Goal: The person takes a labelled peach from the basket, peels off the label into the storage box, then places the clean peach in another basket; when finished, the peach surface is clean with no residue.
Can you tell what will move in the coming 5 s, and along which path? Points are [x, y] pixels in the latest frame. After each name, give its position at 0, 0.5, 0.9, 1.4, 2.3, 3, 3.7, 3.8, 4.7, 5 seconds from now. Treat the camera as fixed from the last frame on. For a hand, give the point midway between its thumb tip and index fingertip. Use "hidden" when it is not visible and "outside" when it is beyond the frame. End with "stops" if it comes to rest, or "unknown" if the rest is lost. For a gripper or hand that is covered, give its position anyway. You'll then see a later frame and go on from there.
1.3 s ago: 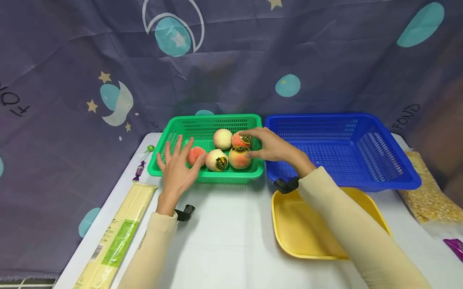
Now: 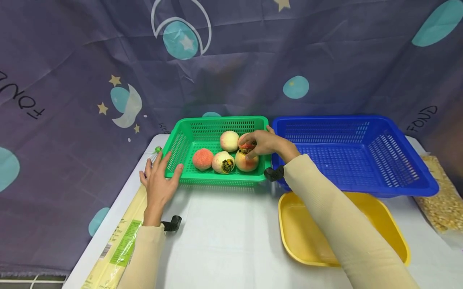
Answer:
large yellow-pink peach: [246, 162] [246, 162] [246, 163] [246, 165] [243, 166] [242, 166] [242, 161] [242, 161] [251, 191] [250, 211]
round black-and-gold label: [246, 153] [245, 154] [244, 154] [243, 158] [243, 164] [242, 165] [244, 156] [244, 155] [254, 185] [252, 206]
right hand: [250, 153] [250, 154] [249, 156] [247, 161] [248, 168] [249, 169] [249, 163] [249, 161] [257, 192] [256, 213]

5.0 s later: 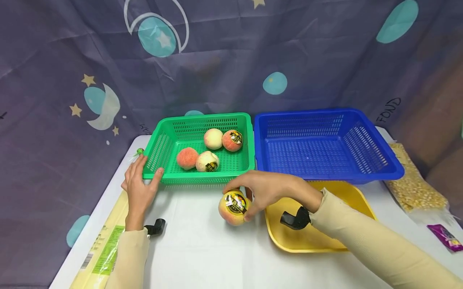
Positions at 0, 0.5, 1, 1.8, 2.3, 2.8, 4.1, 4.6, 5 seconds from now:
round black-and-gold label: [236, 203] [236, 206] [240, 203] [241, 203] [243, 207] [242, 207] [284, 212] stops
left hand: [159, 163] [164, 162] [219, 193] [242, 207] [249, 212] [247, 211] stops
right hand: [241, 210] [243, 212] [243, 208] [243, 204] [247, 202] [249, 203] [290, 213] [290, 210] [293, 210]

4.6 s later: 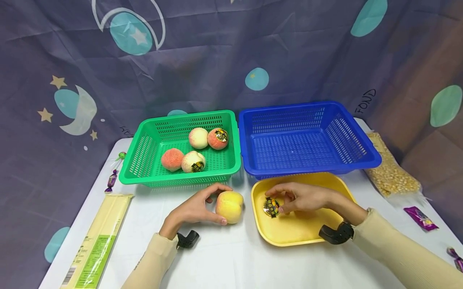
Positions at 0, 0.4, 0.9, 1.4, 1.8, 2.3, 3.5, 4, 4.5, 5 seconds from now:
large yellow-pink peach: [229, 207] [230, 207] [230, 207] [230, 208] [231, 209] [231, 208] [267, 135] [293, 117] [296, 129] [304, 134]
left hand: [236, 207] [236, 208] [236, 208] [237, 210] [237, 210] [238, 208] [276, 133] [301, 115] [305, 127] [301, 128]
right hand: [280, 205] [282, 204] [291, 202] [333, 153] [359, 142] [361, 145] [362, 147] unknown

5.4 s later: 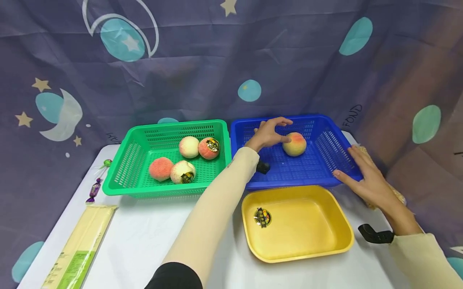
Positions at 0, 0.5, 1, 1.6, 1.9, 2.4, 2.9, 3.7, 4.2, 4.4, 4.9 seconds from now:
left hand: [298, 131] [285, 121] [229, 126] [163, 147] [144, 158] [129, 168] stops

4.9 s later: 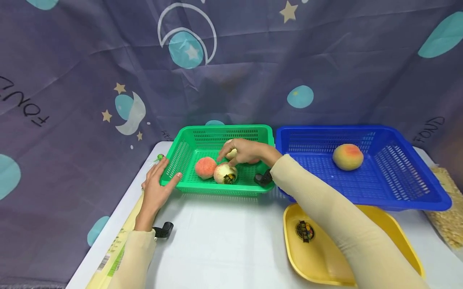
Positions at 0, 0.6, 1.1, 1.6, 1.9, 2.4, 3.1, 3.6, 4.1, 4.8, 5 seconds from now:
pale cream peach: [225, 173] [228, 172] [231, 170] [232, 170] [231, 167] [234, 157] [247, 186] [248, 224] [254, 224] stops
round black-and-gold label: [229, 178] [228, 175] [227, 169] [228, 169] [227, 165] [231, 153] [247, 182] [247, 222] [251, 221] [255, 222] [256, 222]
left hand: [179, 167] [179, 166] [179, 166] [179, 165] [179, 165] [179, 166] [180, 167] [180, 167] [180, 166] [201, 181] [221, 207]
right hand: [229, 165] [231, 174] [234, 172] [235, 172] [234, 168] [237, 157] [251, 187] [252, 225] [257, 227] [260, 226] [262, 226]

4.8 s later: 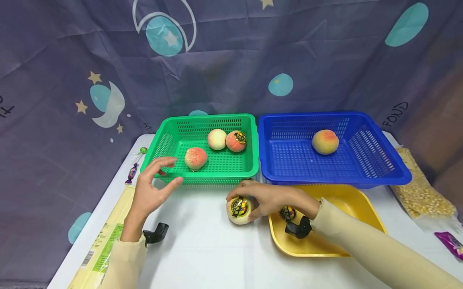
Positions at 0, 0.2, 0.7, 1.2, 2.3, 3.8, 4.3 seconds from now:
round black-and-gold label: [239, 207] [240, 207] [244, 207] [243, 206] [260, 209] [308, 212] [315, 218]
left hand: [185, 171] [206, 195] [241, 204] [245, 207] [248, 206] stops
right hand: [245, 211] [246, 211] [248, 209] [249, 202] [270, 206] [316, 211] [320, 209]

